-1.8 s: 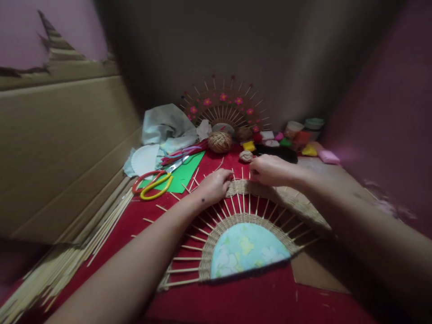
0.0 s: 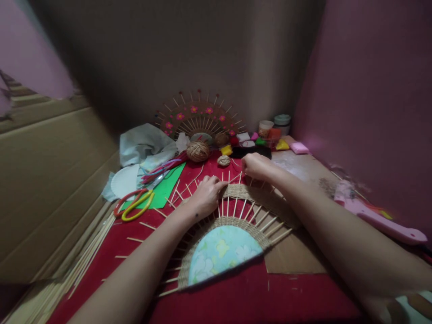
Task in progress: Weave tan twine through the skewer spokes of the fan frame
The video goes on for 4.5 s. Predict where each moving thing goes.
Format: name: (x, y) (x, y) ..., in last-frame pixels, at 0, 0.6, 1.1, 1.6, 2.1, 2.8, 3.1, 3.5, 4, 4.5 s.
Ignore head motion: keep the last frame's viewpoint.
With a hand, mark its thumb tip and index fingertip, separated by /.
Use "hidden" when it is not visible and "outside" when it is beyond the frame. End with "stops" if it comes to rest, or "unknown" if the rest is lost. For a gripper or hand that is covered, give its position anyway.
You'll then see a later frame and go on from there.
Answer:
tan twine strand: (238, 176) (238, 177) (237, 174) (238, 183) (245, 184) (251, 181) (256, 181) (258, 178) (261, 184) (259, 187)
left hand: (218, 193)/(229, 184) (215, 191)/(227, 179) (218, 192)/(230, 183) (221, 191)/(230, 183) (216, 193)/(228, 182) (244, 183)/(244, 184) stops
right hand: (248, 171)/(244, 171) (247, 171)/(244, 172) (243, 167)/(243, 169) (248, 182)/(247, 184) (254, 180)/(252, 184) (260, 174)/(256, 176) (267, 172)/(262, 173) (272, 171)/(266, 171) (277, 182)/(273, 182) (272, 187)/(267, 187)

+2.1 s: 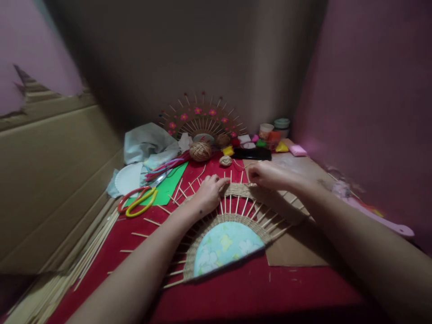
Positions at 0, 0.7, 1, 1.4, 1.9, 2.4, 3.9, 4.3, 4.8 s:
woven skewer fan frame: (224, 221) (224, 220) (223, 219) (224, 219) (224, 219) (224, 220) (224, 218) (215, 218) (213, 222)
tan twine strand: (246, 183) (252, 180) (256, 180) (258, 177) (261, 184) (259, 186) (262, 179) (250, 176) (249, 177)
left hand: (218, 191)/(229, 181) (244, 183)/(245, 183) (243, 183)/(243, 184) (242, 183)/(244, 184) (242, 183)/(244, 184) (242, 183)/(244, 184) (257, 182)/(253, 174) (240, 182)/(234, 181) (239, 183)/(239, 176)
right hand: (255, 179)/(253, 183) (260, 174)/(257, 176) (267, 172)/(262, 173) (272, 171)/(266, 172) (277, 181)/(273, 181) (272, 186)/(267, 186) (275, 179)/(268, 179) (261, 172)/(258, 174) (259, 173)/(256, 177)

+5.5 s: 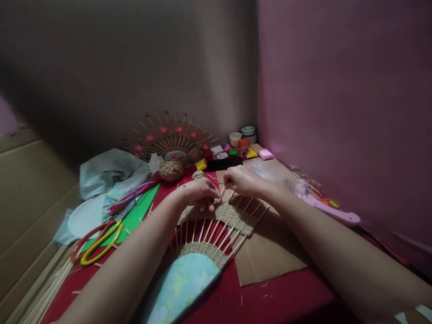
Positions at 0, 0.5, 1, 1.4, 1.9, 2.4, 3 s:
woven skewer fan frame: (189, 249) (191, 250) (188, 251) (189, 241) stops
tan twine strand: (223, 192) (224, 192) (222, 188) (231, 189) (235, 187) (237, 195) (229, 199)
left hand: (222, 198)/(221, 201) (225, 201)/(222, 194) (223, 200)/(219, 199) (218, 194)/(217, 192) (218, 191)/(217, 183) (217, 192)/(216, 182) (216, 197)/(215, 190)
right hand: (229, 185)/(226, 188) (229, 184)/(226, 186) (228, 180)/(227, 182) (238, 184)/(237, 187) (241, 179)/(240, 181) (243, 188)/(240, 189) (238, 196)/(233, 202)

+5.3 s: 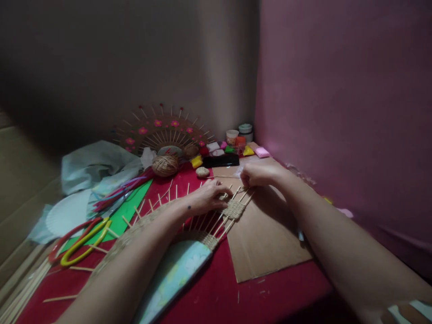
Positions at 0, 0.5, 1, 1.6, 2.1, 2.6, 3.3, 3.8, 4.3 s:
woven skewer fan frame: (182, 239) (183, 240) (165, 231) (164, 244) (164, 244) (165, 245) (157, 252) (156, 252) (156, 248)
tan twine strand: (233, 178) (234, 179) (236, 179) (238, 181) (240, 182) (240, 188) (232, 189) (239, 190) hidden
left hand: (229, 205)/(233, 197) (230, 206)/(234, 198) (238, 220)/(239, 205) (235, 225)/(240, 211) (233, 227)/(238, 217) (234, 226)/(239, 217) (236, 220)/(242, 204) (235, 220)/(241, 206) (230, 223)/(238, 205)

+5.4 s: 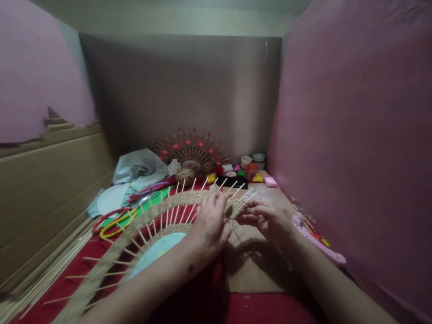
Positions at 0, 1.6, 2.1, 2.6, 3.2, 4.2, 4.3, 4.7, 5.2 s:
woven skewer fan frame: (161, 230) (182, 175) (185, 180) (184, 182) (184, 182) (181, 192) stops
right hand: (250, 211)/(246, 207) (245, 185)/(247, 179) (246, 190)/(246, 185) (245, 191)/(245, 185) (247, 190)/(248, 182) (241, 206)/(238, 188) (246, 205)/(239, 188) (250, 192)/(241, 186) (242, 200)/(238, 195)

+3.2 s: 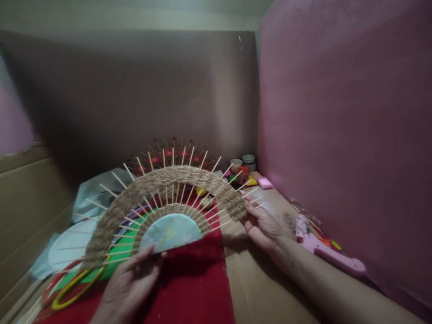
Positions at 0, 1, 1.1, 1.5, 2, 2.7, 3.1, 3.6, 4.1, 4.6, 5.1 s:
woven skewer fan frame: (169, 207) (165, 227) (165, 227) (165, 228) (165, 231) (163, 232) (162, 233) (162, 234) (163, 236) (165, 235) (168, 235)
tan twine strand: hidden hidden hidden hidden hidden (255, 224) (256, 220) (249, 217) (247, 211) (241, 214) (242, 212)
left hand: (153, 249)/(150, 235) (228, 225)/(228, 223) (227, 226)/(227, 224) (227, 227)/(228, 224) (230, 232)/(233, 226) (227, 235)/(226, 233) (229, 237)/(227, 236) (230, 237)/(227, 236) (233, 242)/(233, 240) (234, 245)/(234, 242) (236, 247)/(238, 237)
right hand: (246, 203)/(245, 193) (244, 229)/(237, 205) (250, 226)/(237, 205) (251, 206)/(240, 201) (242, 215)/(237, 209) (268, 206)/(267, 210) (268, 200)/(266, 204) (255, 208)/(259, 204) (251, 198)/(254, 198) (242, 205)/(244, 204) (233, 217)/(233, 217)

